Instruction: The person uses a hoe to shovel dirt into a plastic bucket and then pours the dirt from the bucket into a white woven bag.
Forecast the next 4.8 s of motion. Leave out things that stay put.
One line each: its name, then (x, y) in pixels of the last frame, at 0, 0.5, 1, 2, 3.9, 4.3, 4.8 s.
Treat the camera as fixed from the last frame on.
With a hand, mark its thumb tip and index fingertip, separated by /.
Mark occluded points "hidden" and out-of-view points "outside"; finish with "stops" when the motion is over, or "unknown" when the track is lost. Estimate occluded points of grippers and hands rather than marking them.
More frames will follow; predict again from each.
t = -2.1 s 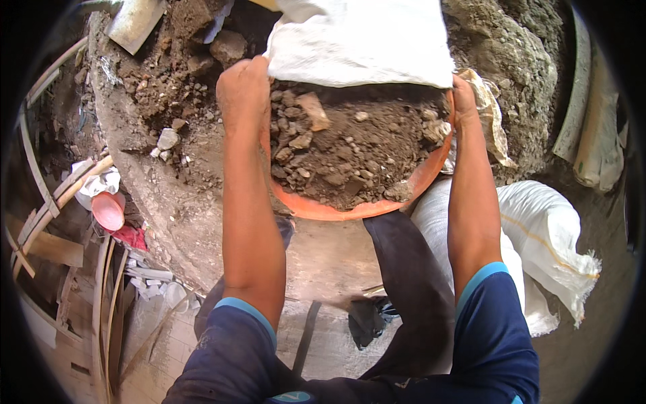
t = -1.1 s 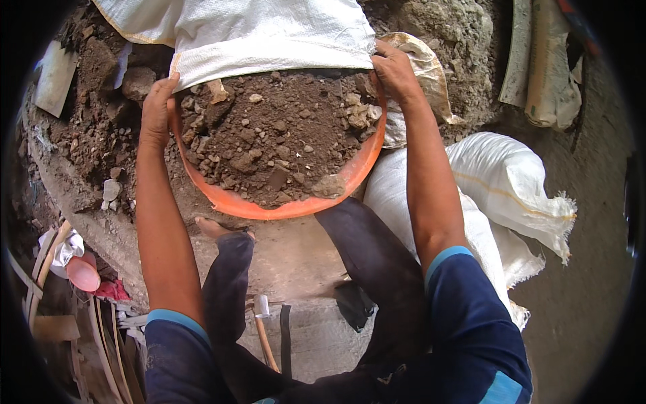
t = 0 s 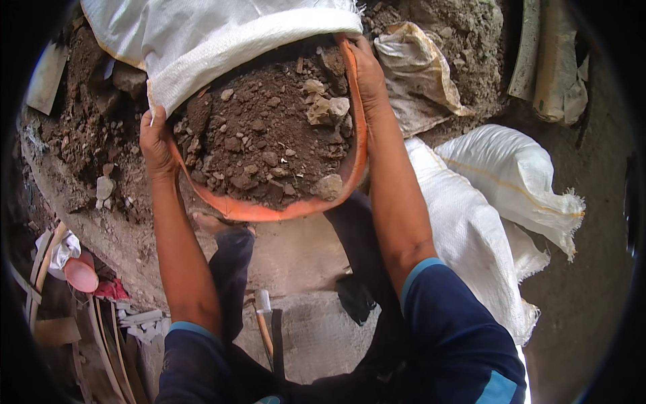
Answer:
orange plastic scoop bucket: (264, 136) (272, 131) (264, 135) (271, 136) (277, 140) stops
white woven sack: (217, 35) (217, 40) (230, 38) (228, 37) (225, 35) (230, 33) (227, 29)
left hand: (158, 108)/(162, 102) (174, 110)/(158, 88) (158, 94)/(157, 90) (162, 91)/(175, 107) (162, 92)/(170, 97) (163, 93)/(172, 100) (164, 93)/(178, 99)
right hand: (337, 48)/(346, 29) (358, 28)/(357, 16) (368, 28)/(359, 15) (353, 39)/(362, 33) (347, 46)/(356, 36) (344, 55)/(360, 44) (339, 54)/(352, 39)

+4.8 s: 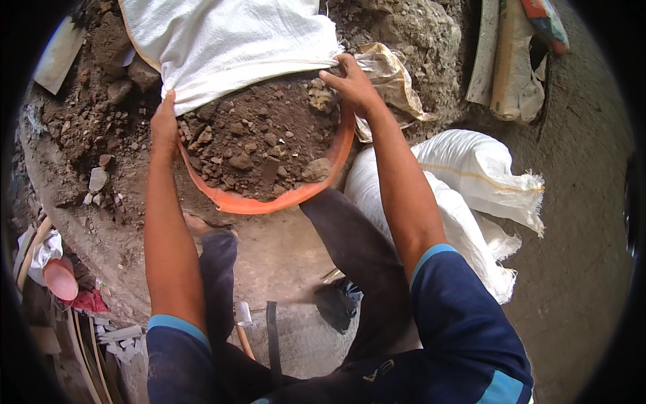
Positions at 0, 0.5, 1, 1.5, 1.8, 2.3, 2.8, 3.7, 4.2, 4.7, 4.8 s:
orange plastic scoop bucket: (264, 143) (271, 181) (277, 291) (300, 314) (297, 313) (288, 311) (285, 303) (279, 309) (281, 277) (291, 285) (291, 290)
white woven sack: (234, 42) (224, 71) (210, 160) (228, 220) (219, 220) (197, 226) (191, 219) (177, 218) (187, 184) (193, 165) (194, 170)
left hand: (172, 92)/(180, 102) (169, 144)/(177, 149) (167, 239)/(182, 250) (165, 287)/(189, 298) (156, 292)/(177, 296) (150, 287)/(170, 285) (134, 275)/(156, 284) (144, 274)/(160, 298) (139, 253)/(155, 254) (144, 259)/(159, 243) (143, 263)/(160, 247)
right hand: (323, 70)/(333, 59) (329, 108)/(340, 97) (330, 212)/(342, 196) (371, 244)/(383, 212) (376, 236)/(388, 204) (350, 250)/(367, 212) (356, 225)/(364, 192) (378, 268)/(379, 239) (392, 200)/(367, 169) (401, 258)/(391, 223) (403, 264)/(395, 232)

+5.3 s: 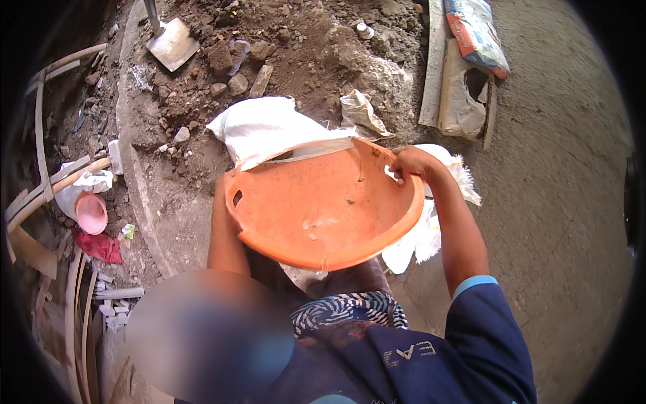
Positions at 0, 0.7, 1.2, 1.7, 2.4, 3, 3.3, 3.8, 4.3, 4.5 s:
orange plastic scoop bucket: (323, 205) (433, 108) (436, 98) stops
white woven sack: (271, 129) (265, 144) (264, 144) (258, 148) (282, 181) (376, 124) (378, 105) (368, 112) stops
left hand: (234, 171)/(239, 172) (222, 170)/(229, 171) (215, 182)/(211, 178) (222, 190)/(219, 190) (211, 197)/(216, 189) (391, 102)/(381, 102) (415, 106)/(407, 102) (323, 155)/(306, 132) (163, 274)/(162, 275) (147, 279)/(147, 280)
right hand: (391, 166)/(387, 164) (479, 125)/(477, 124) (327, 132)/(327, 146) (296, 158)/(302, 165) (351, 223)/(348, 225) (410, 179)/(406, 181) (413, 148)/(412, 150) (415, 154)/(412, 159) (394, 201)/(398, 201) (371, 205)/(375, 204)

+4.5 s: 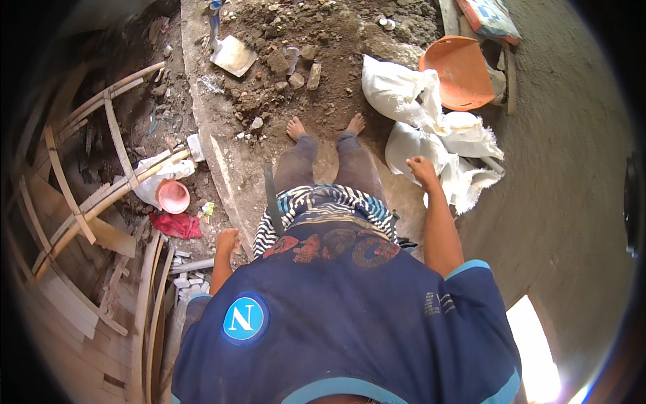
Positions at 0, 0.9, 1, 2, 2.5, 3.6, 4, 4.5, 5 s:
left hand: (237, 229)/(237, 231) (210, 179)/(209, 180) (217, 196)/(217, 200) (242, 230)/(240, 228) (223, 202)/(223, 204) (256, 196)/(254, 198) (265, 164)/(259, 169) (291, 158)/(290, 158) (275, 214)/(271, 220)
right hand: (408, 160)/(412, 160) (403, 224)/(404, 226) (403, 216)/(404, 218) (416, 147)/(417, 146) (390, 197)/(391, 195) (409, 176)/(409, 178) (395, 205)/(387, 205) (425, 187)/(426, 190) (422, 170)/(421, 170)

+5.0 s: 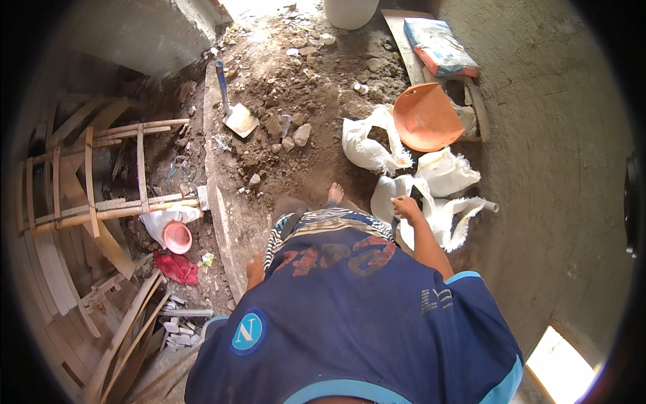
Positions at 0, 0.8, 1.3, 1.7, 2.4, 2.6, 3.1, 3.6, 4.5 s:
left hand: (258, 250)/(255, 260) (253, 266)/(264, 270) (265, 285)/(276, 288) (264, 289)/(273, 291) (290, 299)/(299, 300) (297, 310)/(304, 312) (290, 285)/(294, 291) (291, 258)/(287, 261) (232, 123)/(217, 124)
right hand: (391, 200)/(393, 203) (398, 234)/(401, 234) (403, 283)/(408, 281) (401, 261)/(403, 259) (415, 238)/(416, 236) (418, 234)/(420, 233) (423, 260)/(423, 262) (403, 250)/(405, 252) (406, 180)/(405, 187)

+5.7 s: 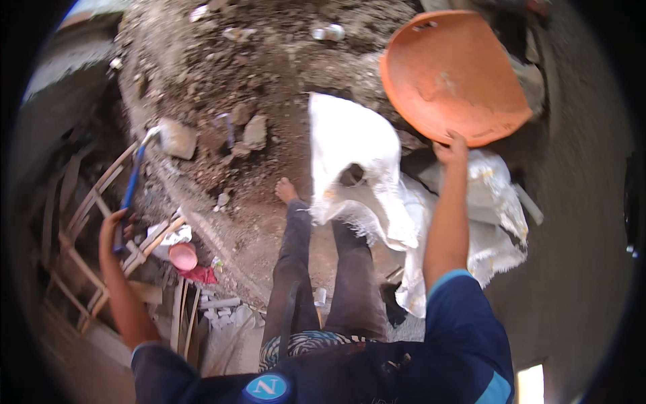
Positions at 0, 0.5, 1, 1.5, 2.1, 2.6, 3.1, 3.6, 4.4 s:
orange plastic scoop bucket: (454, 78) (337, 58) (240, 229) (289, 219) (280, 201) (269, 197) stops
hoe with blue handle: (137, 172) (142, 166) (145, 167) (132, 180) (130, 177) (209, 193) (249, 151) (263, 109) (295, 150)
left hand: (134, 206)/(139, 209) (133, 220)/(131, 217) (127, 233)/(118, 221) (115, 239)/(109, 228) (114, 249)/(106, 238) (242, 276)/(241, 268) (291, 283)/(293, 275) (249, 225)/(249, 224) (306, 287)/(304, 281)
right hand: (447, 130)/(445, 130) (423, 158)/(419, 158) (287, 250)/(288, 248) (327, 226)/(325, 227) (319, 208)/(319, 206) (210, 199)/(218, 197) (208, 217)/(211, 208) (206, 126)/(211, 127) (239, 209)/(247, 197)

